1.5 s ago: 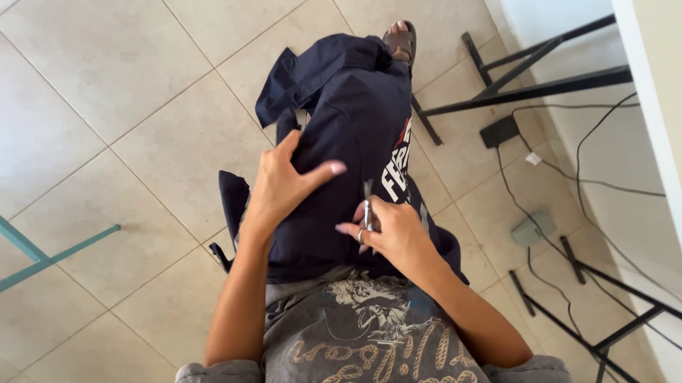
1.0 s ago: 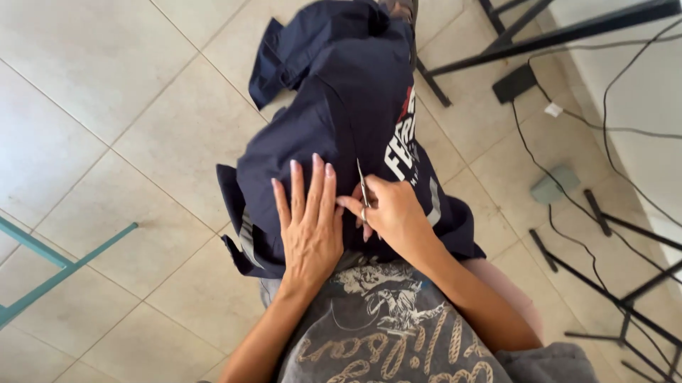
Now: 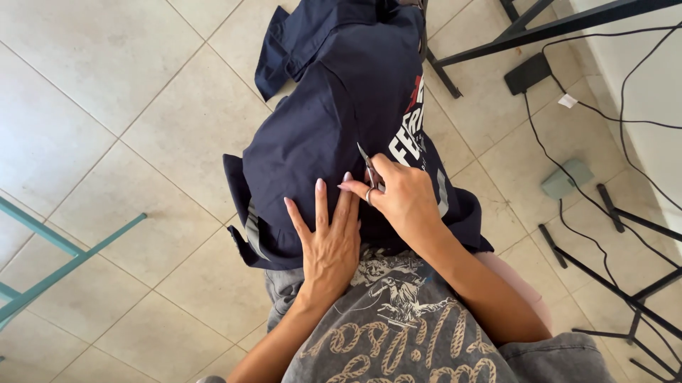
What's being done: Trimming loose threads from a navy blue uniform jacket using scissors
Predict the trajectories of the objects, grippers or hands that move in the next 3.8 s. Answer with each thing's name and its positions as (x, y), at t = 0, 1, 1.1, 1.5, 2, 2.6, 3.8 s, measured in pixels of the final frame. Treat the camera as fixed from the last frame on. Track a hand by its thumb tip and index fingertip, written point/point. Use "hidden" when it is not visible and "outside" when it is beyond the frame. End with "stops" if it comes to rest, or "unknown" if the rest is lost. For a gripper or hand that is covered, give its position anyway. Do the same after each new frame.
navy blue uniform jacket: (341, 128) (326, 132) (326, 132) (328, 134) (325, 135) (331, 136) (333, 138)
small metal scissors: (371, 171) (376, 168) (375, 167) (377, 165) (381, 162) (379, 159) (385, 157)
left hand: (354, 220)/(358, 186) (352, 220)/(358, 184) (352, 220)/(357, 184) (353, 219)/(360, 184) (373, 222)/(363, 200) (362, 216)/(364, 223) (366, 217)/(364, 228)
right hand: (344, 184)/(374, 179) (356, 183)/(371, 177) (354, 181)/(368, 178) (356, 181)/(365, 177) (360, 178)/(378, 172) (354, 173)/(373, 170) (361, 171)/(371, 170)

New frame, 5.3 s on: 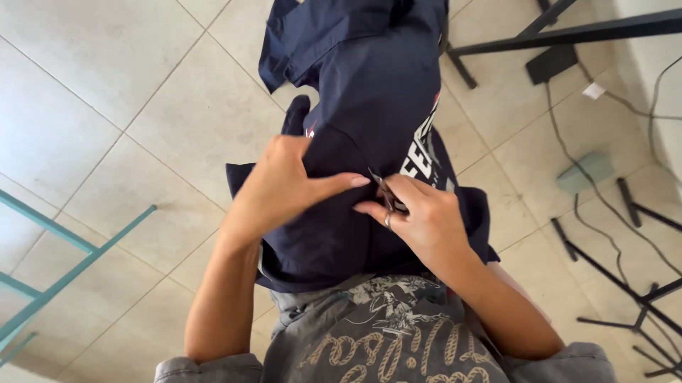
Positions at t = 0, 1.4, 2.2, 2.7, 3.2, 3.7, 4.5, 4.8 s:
navy blue uniform jacket: (362, 133) (375, 128) (378, 131) stops
small metal scissors: (385, 195) (417, 224) (409, 226) (411, 220) (417, 218) (430, 215) (414, 211) (414, 206)
left hand: (359, 188)/(328, 183) (375, 200)/(393, 188) (368, 203)/(384, 189) (377, 201)/(395, 186) (378, 200)/(395, 187) (376, 200)/(391, 195) (384, 202)/(378, 203) (385, 204)/(350, 205)
right hand: (361, 205)/(385, 198) (395, 259)/(401, 244) (383, 244)/(401, 233) (387, 231)/(408, 228) (392, 231)/(413, 229) (402, 238)/(426, 231) (388, 236)/(428, 227) (393, 221)/(429, 215)

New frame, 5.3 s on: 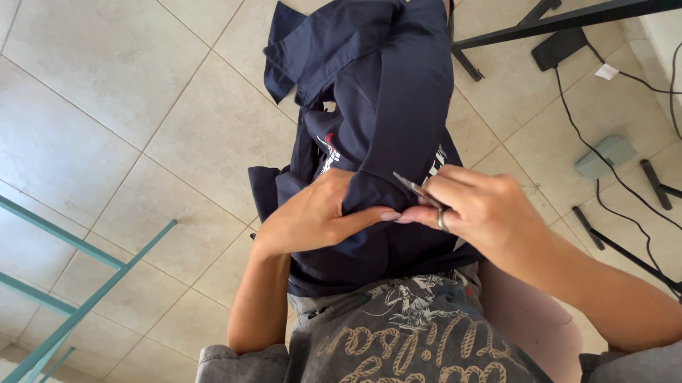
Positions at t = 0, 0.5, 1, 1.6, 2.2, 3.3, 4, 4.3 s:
navy blue uniform jacket: (373, 133) (375, 136) (380, 152) (366, 190) (354, 212) (352, 224) (344, 219) (344, 210)
small metal scissors: (423, 196) (425, 207) (408, 233) (405, 261) (445, 286) (460, 300) (431, 302) (429, 305)
left hand: (394, 215)/(382, 212) (394, 214)/(362, 214) (333, 129)/(331, 136) (357, 278)/(361, 277) (330, 308)/(337, 308) (387, 325)/(392, 313) (386, 280)/(391, 259) (380, 276)/(389, 280)
right hand: (400, 222)/(438, 211) (401, 239)/(441, 222) (382, 232)/(398, 219) (380, 276)/(387, 260) (413, 292)/(417, 288) (424, 311)/(426, 310) (404, 326)/(407, 327) (401, 314)/(397, 310)

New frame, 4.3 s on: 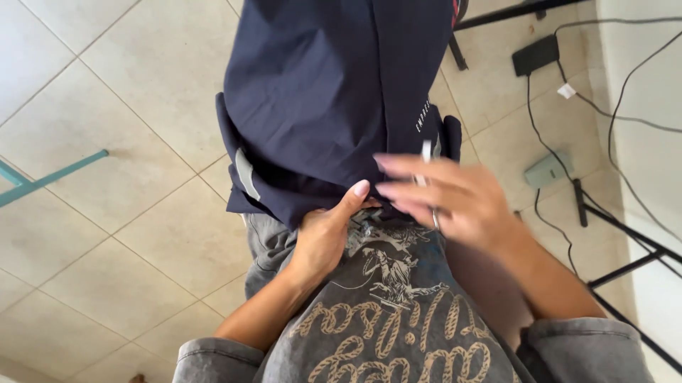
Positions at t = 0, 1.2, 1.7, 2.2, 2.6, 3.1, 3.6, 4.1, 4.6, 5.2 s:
navy blue uniform jacket: (336, 106) (327, 112) (324, 120) (325, 123) (329, 124) (333, 122) (328, 128) stops
small metal scissors: (428, 189) (406, 173) (400, 181) (423, 189) (428, 191) (412, 232) (412, 217) (412, 225) (409, 225) (436, 190)
left hand: (362, 187)/(369, 196) (400, 208)/(383, 208) (394, 223)/(382, 215) (390, 201)/(374, 207) (389, 197)/(392, 209) (404, 222)/(397, 200) (372, 224)/(373, 219) (369, 228)/(373, 237) (369, 231)/(370, 238) (376, 230)/(378, 221)
right hand: (394, 200)/(392, 195) (390, 192)/(383, 191) (380, 201)/(379, 197) (388, 210)/(389, 215) (391, 231)/(407, 215) (377, 247)/(382, 248) (404, 259)/(400, 235) (418, 264)/(410, 254) (413, 265)/(402, 252) (404, 227)/(417, 205)

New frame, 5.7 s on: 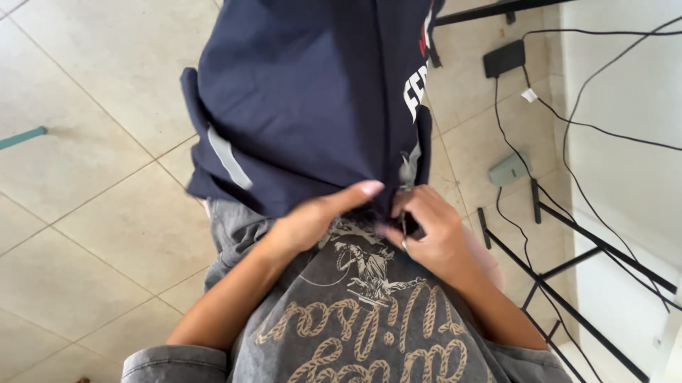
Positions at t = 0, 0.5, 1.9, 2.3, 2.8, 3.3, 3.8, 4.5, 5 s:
navy blue uniform jacket: (314, 112) (335, 98) (350, 62) (315, 67) (309, 43) (331, 20) (319, 41) outside (314, 20)
small metal scissors: (405, 218) (443, 184) (425, 181) (444, 176) (424, 13) outside (488, 33) outside (398, 97)
left hand: (369, 184)/(376, 179) (407, 183)/(416, 173) (300, 103)/(291, 104) (396, 163)/(406, 133) (391, 46)/(384, 15) (393, 3)/(407, 5) (429, 104)/(466, 31) (238, 137)/(244, 84) (173, 154)/(228, 131)
right hand: (386, 220)/(400, 214) (438, 176)/(446, 178) (422, 185)/(419, 167) (436, 176)/(440, 162) (395, 32)/(404, 16) (404, 17)/outside (469, 12)/(464, 1) outside (372, 103)/(386, 80)

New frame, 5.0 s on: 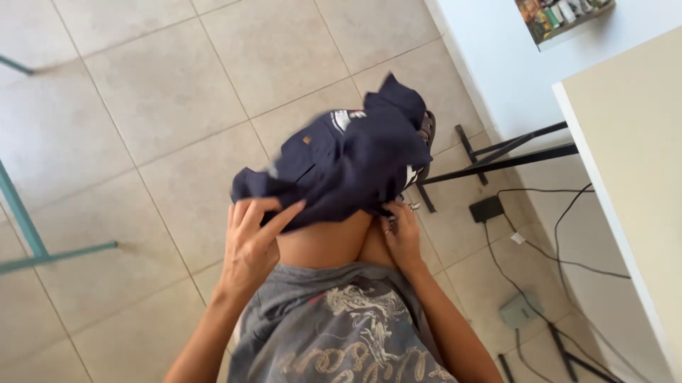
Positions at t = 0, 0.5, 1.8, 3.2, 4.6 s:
navy blue uniform jacket: (346, 165) (350, 198) (352, 147) (355, 205) (351, 201)
small metal scissors: (396, 216) (446, 310) (385, 227) (454, 275) (379, 252)
left hand: (264, 217)/(298, 205) (306, 280)/(330, 260) (301, 115)/(299, 108) (350, 243)/(347, 219) (366, 268)/(360, 251)
right hand: (379, 220)/(388, 205) (438, 332)/(430, 313) (333, 239)/(332, 219) (444, 301)/(448, 250) (389, 251)/(368, 263)

